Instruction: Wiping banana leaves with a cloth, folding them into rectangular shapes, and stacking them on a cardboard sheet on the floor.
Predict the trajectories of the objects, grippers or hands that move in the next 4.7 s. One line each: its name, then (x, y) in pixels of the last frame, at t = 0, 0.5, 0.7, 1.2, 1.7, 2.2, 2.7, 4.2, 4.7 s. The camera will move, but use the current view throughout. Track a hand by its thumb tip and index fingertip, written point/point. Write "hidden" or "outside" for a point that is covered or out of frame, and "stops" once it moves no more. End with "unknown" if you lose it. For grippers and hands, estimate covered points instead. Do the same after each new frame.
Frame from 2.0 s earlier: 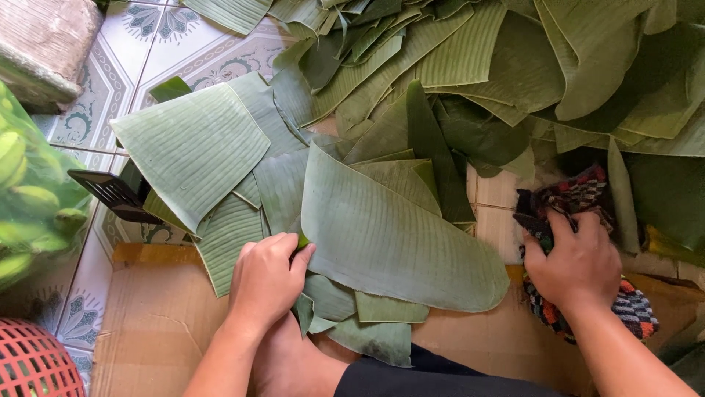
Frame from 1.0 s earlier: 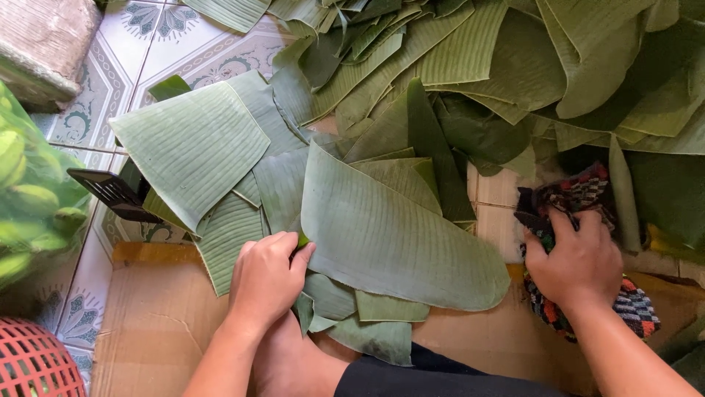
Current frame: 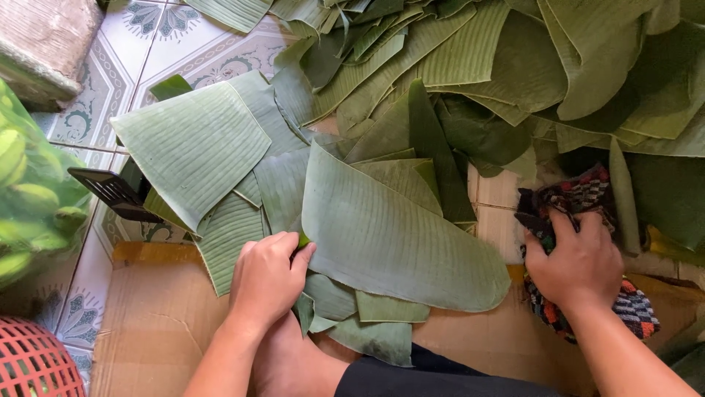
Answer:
left hand: (308, 248)/(290, 265) (307, 248)/(290, 265) (307, 248)/(290, 265) (306, 248)/(287, 266) (306, 249)/(289, 266) (307, 248)/(289, 266) (303, 248)/(294, 226) (313, 249)/(295, 267) (300, 248)/(295, 259)

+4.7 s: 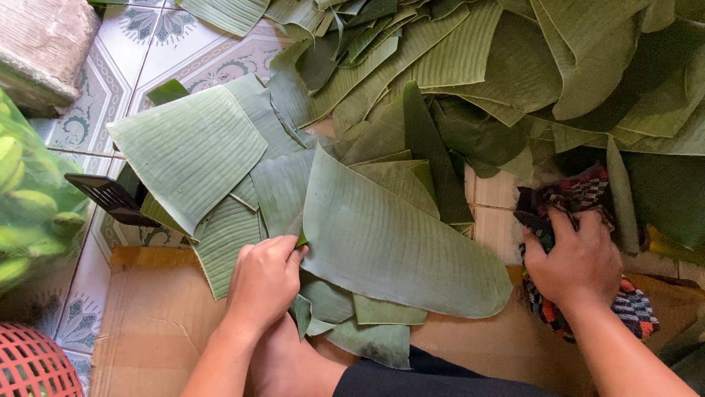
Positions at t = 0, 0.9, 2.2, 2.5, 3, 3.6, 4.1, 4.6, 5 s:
left hand: (297, 250)/(293, 261) (297, 252)/(292, 232) (294, 256)/(303, 241) stops

